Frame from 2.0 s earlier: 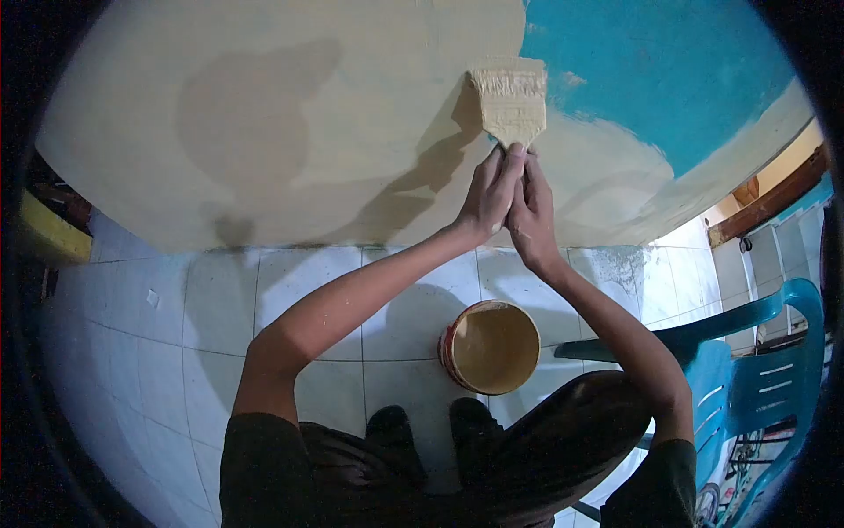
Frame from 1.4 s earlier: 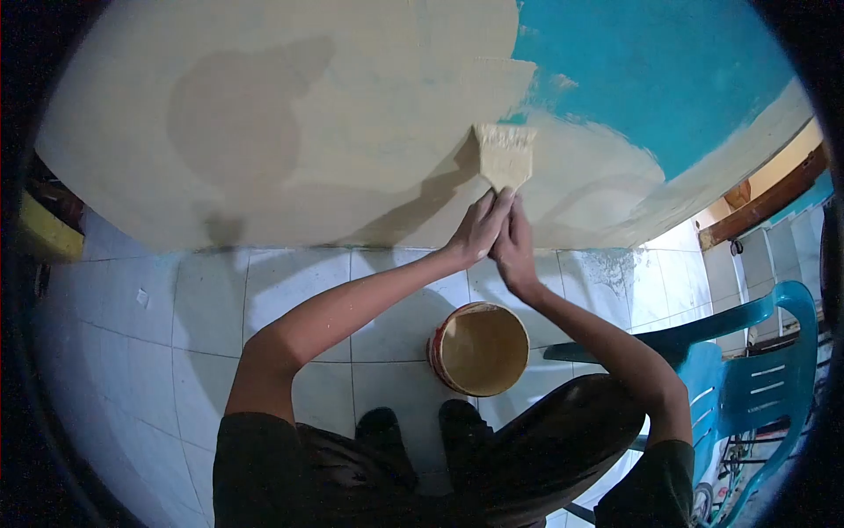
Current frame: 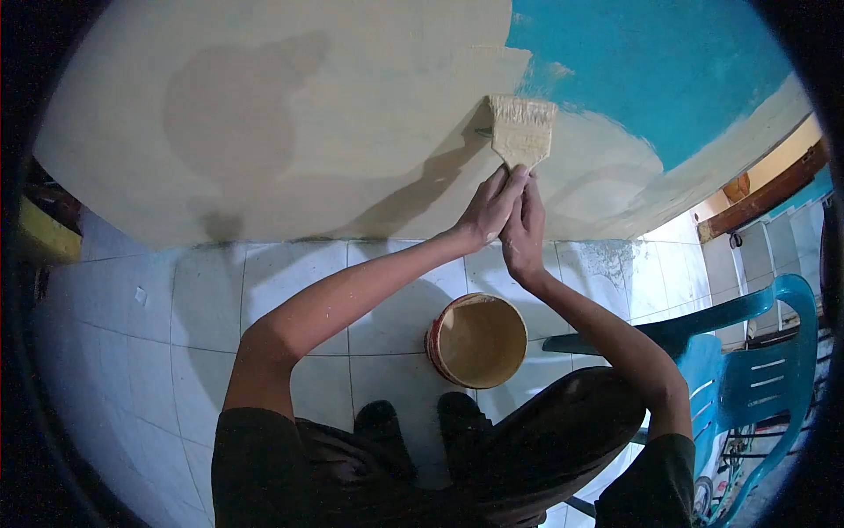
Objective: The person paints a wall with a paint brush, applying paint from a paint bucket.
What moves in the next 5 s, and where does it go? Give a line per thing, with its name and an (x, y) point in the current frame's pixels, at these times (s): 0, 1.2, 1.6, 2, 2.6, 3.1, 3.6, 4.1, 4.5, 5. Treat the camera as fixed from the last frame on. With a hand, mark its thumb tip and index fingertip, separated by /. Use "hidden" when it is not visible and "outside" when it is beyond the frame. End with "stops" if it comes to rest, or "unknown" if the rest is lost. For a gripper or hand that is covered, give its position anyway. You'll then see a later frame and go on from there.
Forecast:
wide paint brush covered in beige paint: (521, 145) (498, 171) (540, 178) (494, 327) (475, 334) (477, 333) (503, 326) (479, 339) (473, 334) (472, 337)
left hand: (521, 168)/(524, 177) (500, 190)/(504, 200) (524, 235)/(520, 230) (439, 258)/(434, 256) (401, 284)/(398, 277) (397, 285)/(394, 278) (404, 283)/(400, 277) (402, 291)/(399, 284) (394, 288)/(391, 281) (395, 287)/(392, 283)
right hand: (516, 190)/(512, 174) (498, 217)/(497, 198) (594, 213)/(581, 198) (527, 339)/(531, 338) (487, 333)/(490, 329) (489, 333)/(492, 331) (531, 329)/(535, 332) (492, 342)/(496, 339) (481, 341)/(485, 332) (482, 337)/(489, 337)

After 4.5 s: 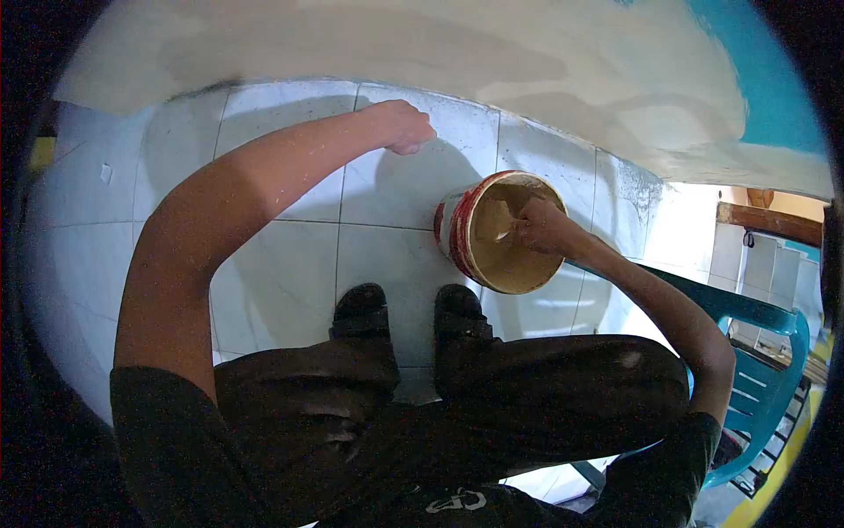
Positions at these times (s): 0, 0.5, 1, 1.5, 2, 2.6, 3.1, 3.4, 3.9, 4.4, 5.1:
wide paint brush covered in beige paint: (502, 224) (504, 228) (505, 229) (542, 229) (597, 247) (670, 68) (685, 0) outside outside outside (617, 37)
left hand: (412, 147)/(409, 138) (414, 146)/(410, 140) (415, 145)/(411, 139) (416, 148)/(411, 141) (413, 146)/(411, 142) (496, 126)/(491, 117) (696, 33)/(689, 47) (688, 17)/(681, 33) (657, 25)/(650, 41) (668, 17)/(660, 33) (624, 59)/(624, 77)
right hand: (512, 236)/(516, 225) (518, 232)/(523, 233) (524, 237)/(528, 237) (572, 255)/(580, 256) (632, 278)/(613, 303) (665, 139)/(650, 145) (650, 50)/(654, 30) (651, 32)/(656, 10) (617, 44)/(622, 28) (625, 39)/(628, 21) (585, 82)/(575, 69)

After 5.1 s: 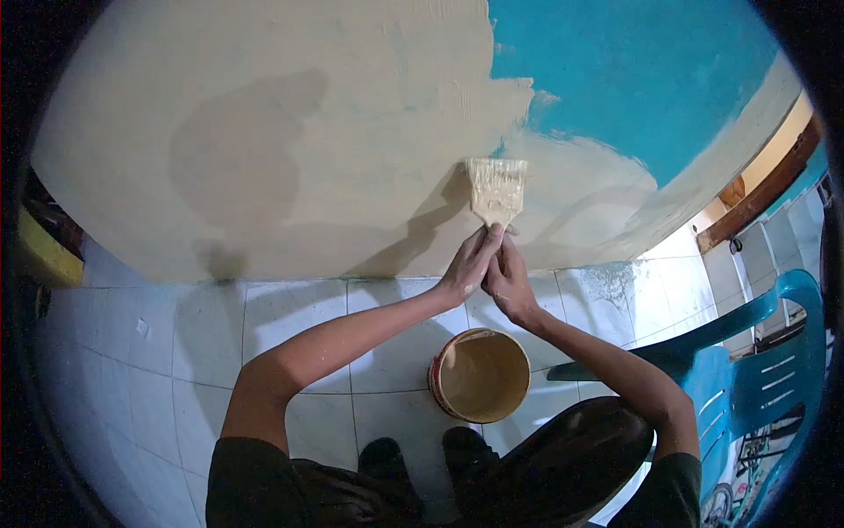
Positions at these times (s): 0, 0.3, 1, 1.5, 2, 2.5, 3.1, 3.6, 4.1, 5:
wide paint brush covered in beige paint: (497, 202) (494, 211) (509, 204) (509, 179) (491, 206) (490, 222) (466, 250) (481, 216) (568, 140) (554, 154)
left hand: (498, 226)/(512, 232) (497, 229)/(511, 239) (509, 224)/(522, 234) (524, 216)/(519, 223) (495, 227)/(495, 242) (490, 244)/(497, 250) (472, 267)/(482, 271) (486, 234)/(490, 243) (570, 168)/(556, 183) (564, 172)/(555, 189)
right hand: (487, 251)/(481, 240) (486, 254)/(484, 248) (496, 246)/(487, 243) (516, 232)/(502, 224) (487, 252)/(487, 239) (482, 272)/(485, 255) (466, 297)/(467, 285) (475, 267)/(475, 253) (558, 191)/(553, 173) (553, 197)/(543, 187)

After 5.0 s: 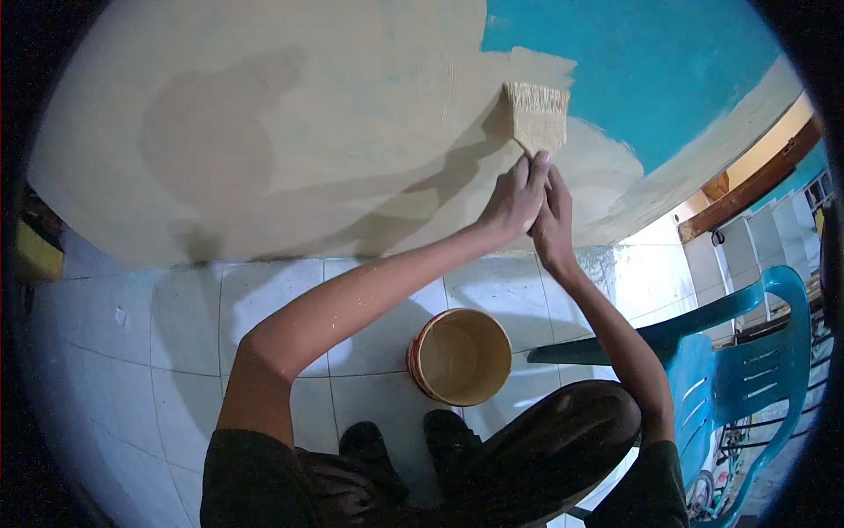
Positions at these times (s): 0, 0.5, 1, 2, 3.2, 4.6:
wide paint brush covered in beige paint: (539, 131) (545, 141) (545, 127) (538, 159) (557, 142) (577, 156)
left hand: (549, 149)/(538, 167) (550, 165)/(542, 186) (549, 153)/(543, 175) (546, 175)/(533, 192) (554, 168)/(548, 186) (327, 262)/(321, 258)
right hand: (537, 174)/(526, 164) (541, 188)/(530, 181) (542, 177)/(532, 172) (535, 198)/(525, 199) (541, 206)/(565, 160) (591, 211)/(600, 175)

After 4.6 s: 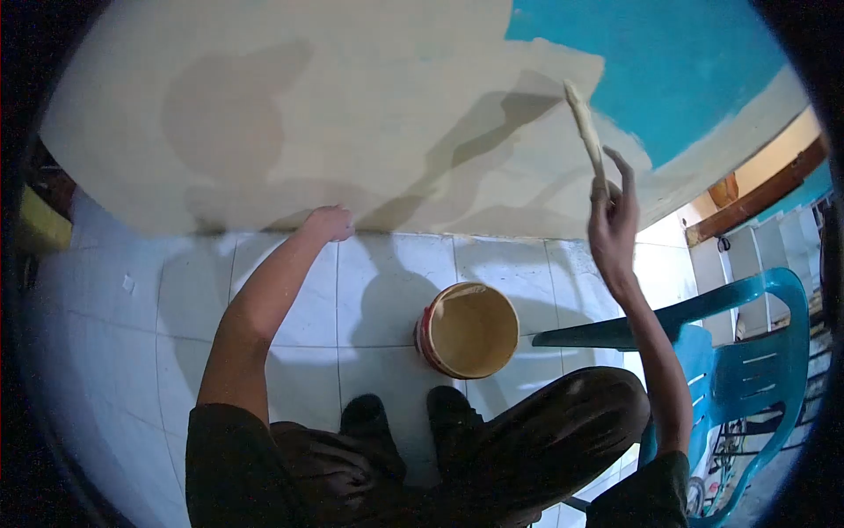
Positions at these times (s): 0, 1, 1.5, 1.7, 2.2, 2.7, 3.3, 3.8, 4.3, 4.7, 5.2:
wide paint brush covered in beige paint: (587, 133) (465, 326) (463, 327) (461, 323) (513, 321) (522, 318) (506, 105) (420, 40) (377, 83) (381, 69) (394, 87)
left hand: (346, 231)/(340, 228) (331, 241)/(322, 240) (336, 246)/(330, 240) (334, 243)/(329, 241) (340, 241)/(337, 238) (338, 246)/(335, 245) (421, 167)/(446, 176) (407, 96)/(408, 130) (377, 112)/(394, 124) (382, 95)/(388, 123) (394, 119)/(392, 141)
right hand: (599, 183)/(608, 151) (478, 330)/(466, 324) (484, 331)/(466, 326) (494, 328)/(475, 320) (549, 328)/(545, 334) (562, 326)/(555, 353) (460, 166)/(458, 166) (395, 132)/(413, 112) (369, 143)/(360, 162) (373, 124)/(363, 152) (387, 136)/(376, 155)

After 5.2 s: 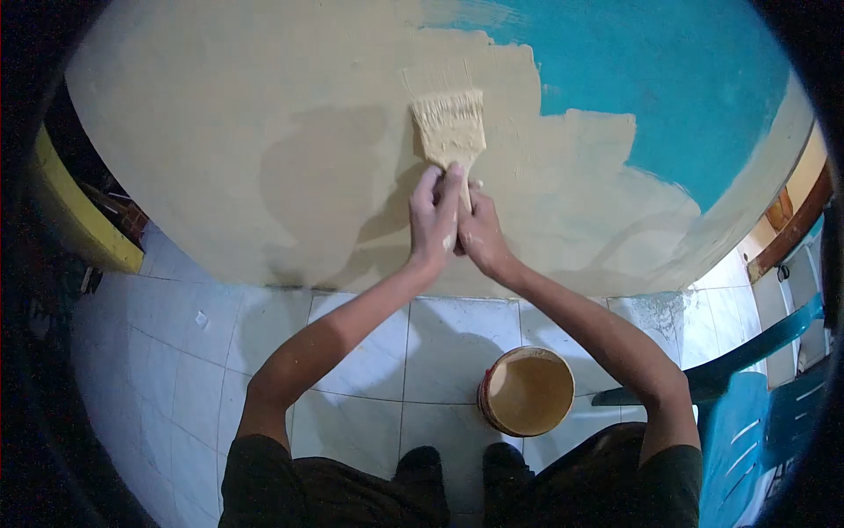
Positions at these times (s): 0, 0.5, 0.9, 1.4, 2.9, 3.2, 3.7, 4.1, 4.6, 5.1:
wide paint brush covered in beige paint: (454, 143) (479, 167) (484, 160) (488, 166) (390, 144) (401, 171) (414, 182) (409, 144) (448, 165) (469, 226)
left hand: (455, 171)/(454, 192) (481, 191)/(477, 213) (487, 188)/(485, 209) (492, 190)/(489, 212) (380, 167)/(405, 163) (391, 189)/(411, 194) (403, 208)/(422, 213) (406, 167)/(431, 170) (438, 185)/(461, 193) (462, 243)/(471, 245)
right hand: (449, 187)/(441, 204) (474, 206)/(467, 224) (480, 204)/(472, 222) (482, 209)/(475, 227) (396, 197)/(392, 185) (406, 221)/(405, 211) (415, 232)/(414, 220) (419, 199)/(417, 193) (454, 211)/(445, 207) (471, 260)/(459, 274)

